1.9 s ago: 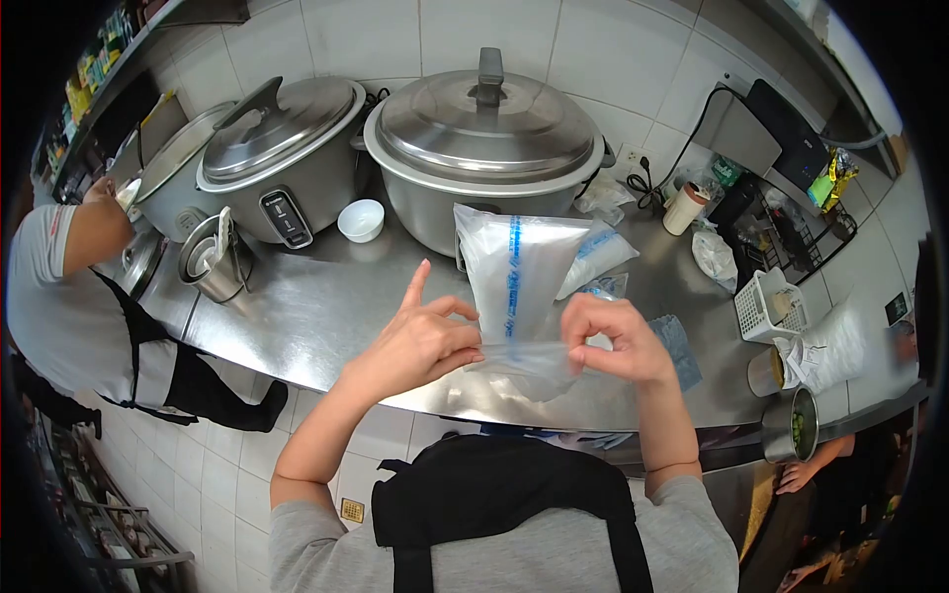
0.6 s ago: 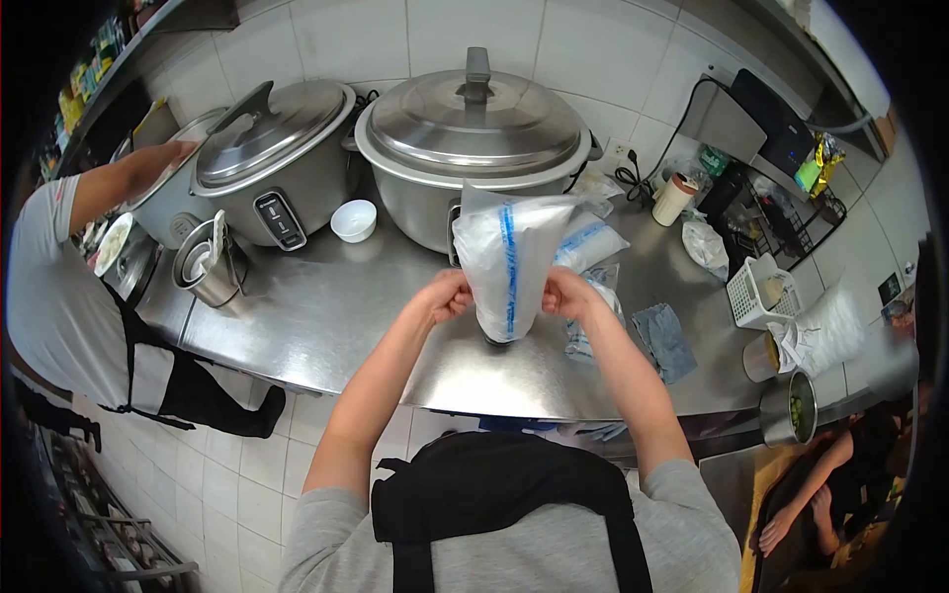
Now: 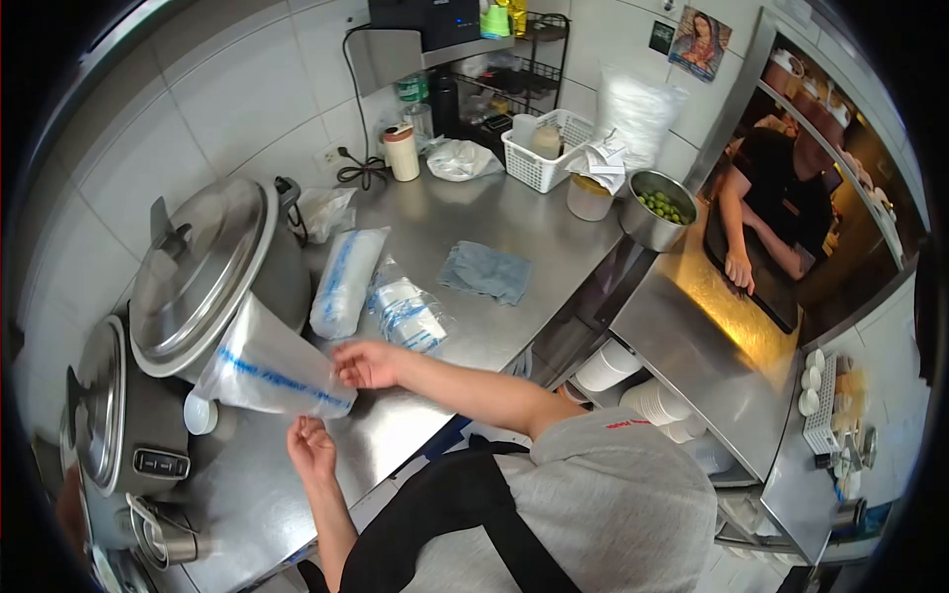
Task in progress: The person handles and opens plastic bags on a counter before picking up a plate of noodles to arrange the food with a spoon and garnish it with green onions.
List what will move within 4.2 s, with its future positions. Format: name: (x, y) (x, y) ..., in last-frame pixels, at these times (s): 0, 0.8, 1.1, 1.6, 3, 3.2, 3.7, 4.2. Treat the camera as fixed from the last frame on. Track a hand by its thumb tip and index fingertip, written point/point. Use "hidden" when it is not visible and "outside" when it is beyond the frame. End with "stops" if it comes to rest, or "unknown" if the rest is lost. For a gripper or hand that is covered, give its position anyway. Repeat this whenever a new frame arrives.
flat pack of plastic bags: (405, 311) (405, 311) (405, 311) (405, 311) (396, 311) (396, 313) (386, 299) (396, 320)
left hand: (301, 414)/(301, 413) (335, 425)/(325, 432) (336, 426)/(319, 420) (330, 429)/(303, 420) (409, 379)/(401, 364) (408, 381)/(399, 367) (420, 336)/(408, 319) (416, 368)/(380, 324)
right hand: (337, 351)/(335, 351) (354, 393)/(351, 381) (354, 382)/(349, 362) (420, 283)/(418, 274) (428, 354)/(420, 346) (426, 349)/(423, 341) (415, 332)/(417, 329) (469, 230)/(461, 241)

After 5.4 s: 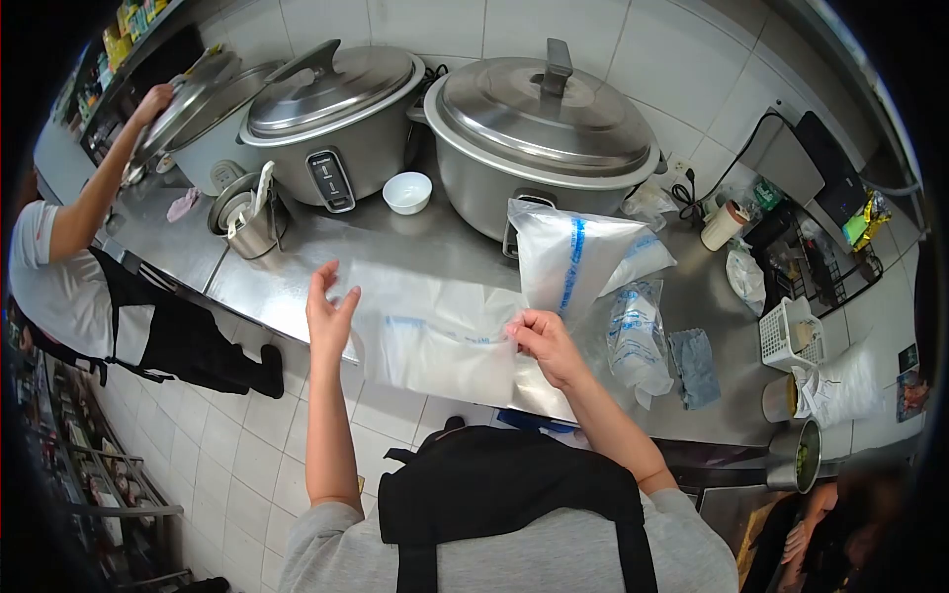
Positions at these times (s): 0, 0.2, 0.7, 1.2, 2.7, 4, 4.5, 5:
clear plastic bag with blue print: (442, 344) (453, 374) (521, 377) (521, 355) (585, 297) (563, 269) (565, 269) (578, 257)
left hand: (352, 283)/(340, 265) (465, 318)/(455, 315) (513, 317)/(487, 329) (500, 292)/(470, 308) (545, 200)/(555, 208) (516, 294)/(520, 297) (532, 334)/(520, 327) (575, 372)/(578, 382)
right hand: (505, 327)/(506, 334) (490, 339)/(504, 341) (530, 351)/(536, 338) (545, 346)/(541, 322) (656, 215)/(650, 218) (592, 299)/(584, 295) (579, 331)/(582, 320) (662, 383)/(668, 370)

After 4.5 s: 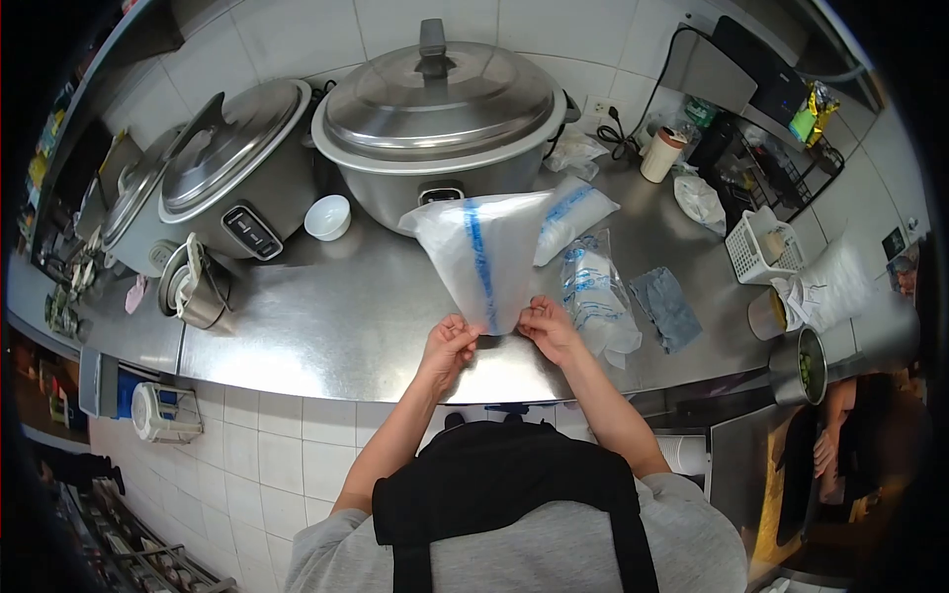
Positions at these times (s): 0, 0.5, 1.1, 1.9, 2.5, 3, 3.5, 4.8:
clear plastic bag with blue print: hidden (607, 335) (546, 374) (452, 367) (447, 361) (470, 364) (529, 355) (474, 217)
left hand: (477, 327)/(463, 323) (531, 354)/(539, 361) (553, 342)/(561, 338) (431, 330)/(431, 328) (429, 352)/(418, 330) (454, 327)/(447, 310) (451, 287)/(455, 306) (467, 248)/(472, 253)
right hand: (526, 309)/(527, 297) (627, 340)/(630, 326) (652, 318)/(657, 311) (488, 368)/(475, 366) (489, 336)/(499, 341) (492, 376)/(495, 364) (585, 256)/(577, 252) (505, 242)/(507, 248)

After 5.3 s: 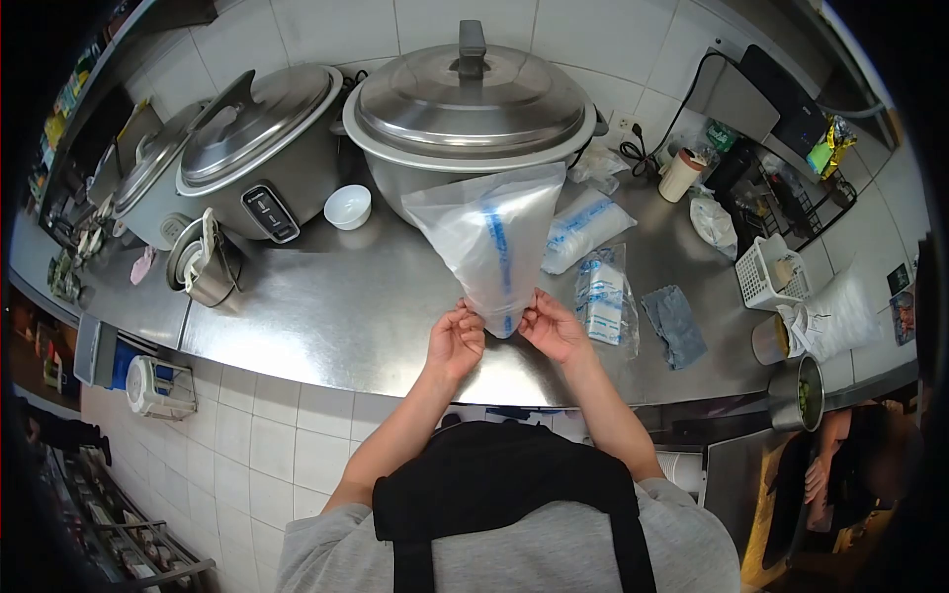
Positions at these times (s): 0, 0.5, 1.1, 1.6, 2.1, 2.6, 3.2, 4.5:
flat pack of plastic bags: (603, 298) (603, 298) (603, 298) (603, 298) (603, 298) (614, 293) (615, 286) (616, 279)
left hand: (462, 307)/(464, 297) (484, 323)/(468, 323) (504, 298)/(482, 262) (492, 310)/(479, 286) (477, 357)/(477, 345) (591, 354)/(599, 335) (602, 314)/(615, 302) (615, 327)/(624, 313)
right hand: (537, 295)/(535, 285) (527, 303)/(535, 292) (498, 311)/(511, 267) (548, 312)/(556, 290) (684, 344)/(688, 342) (615, 328)/(618, 323) (618, 342)/(617, 330) (626, 323)/(629, 321)

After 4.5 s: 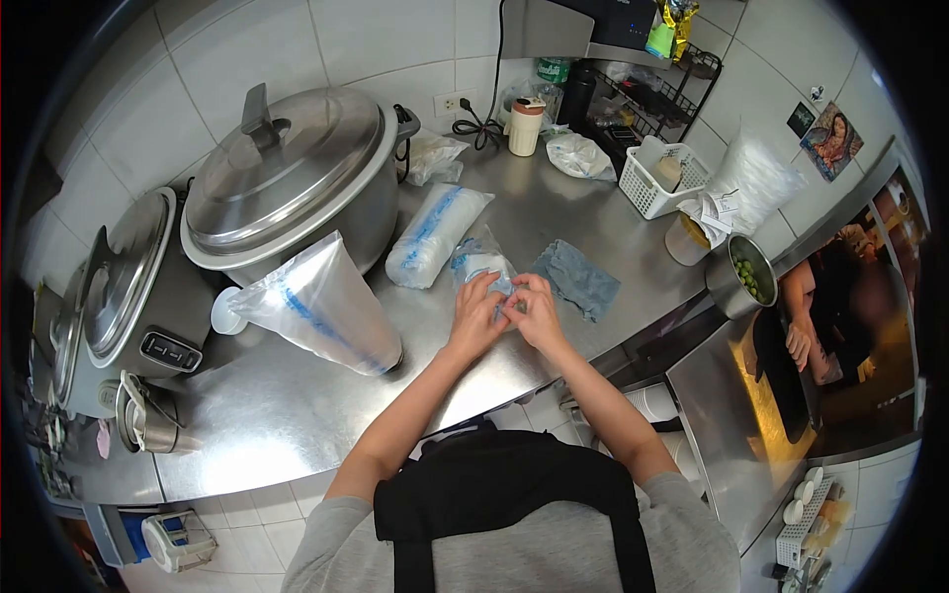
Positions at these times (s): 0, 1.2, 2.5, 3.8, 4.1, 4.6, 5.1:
clear plastic bag with blue print: hidden (435, 370) (347, 444) (354, 341) (317, 350) (331, 299) (336, 291)
flat pack of plastic bags: (482, 267) (491, 294) stops
left hand: (501, 314)/(504, 297) (415, 343)/(420, 345) (325, 376)/(303, 348) (221, 304)/(231, 263) (254, 298)/(268, 283) (321, 331)/(333, 327) (346, 308)/(353, 310)
right hand: (511, 304)/(512, 302) (490, 347)/(467, 357) (352, 409)/(346, 380) (364, 221)/(358, 222) (343, 228)/(339, 230) (384, 297)/(383, 300) (383, 296)/(384, 303)

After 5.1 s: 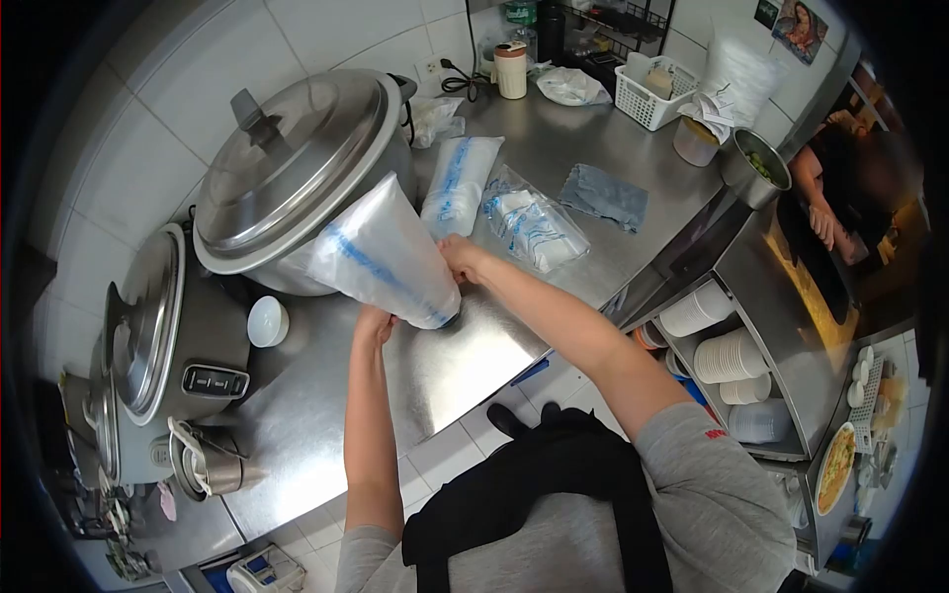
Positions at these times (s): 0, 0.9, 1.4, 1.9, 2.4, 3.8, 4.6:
white plastic rice paddle: hidden (200, 515) (193, 500) (186, 496) hidden (852, 457) (853, 469)
left hand: (391, 276)/(399, 277) (332, 397)/(325, 396) (200, 486)/(194, 492) (210, 501)/(202, 496) (328, 487)/(315, 467) (843, 409)/(836, 412) (846, 416)/(841, 422)
right hand: (428, 253)/(430, 259) (547, 319)/(542, 314) (613, 395)/(613, 394) (561, 458)/(560, 451) (641, 537)/(646, 529) (840, 488)/(851, 465) (836, 500)/(846, 477)

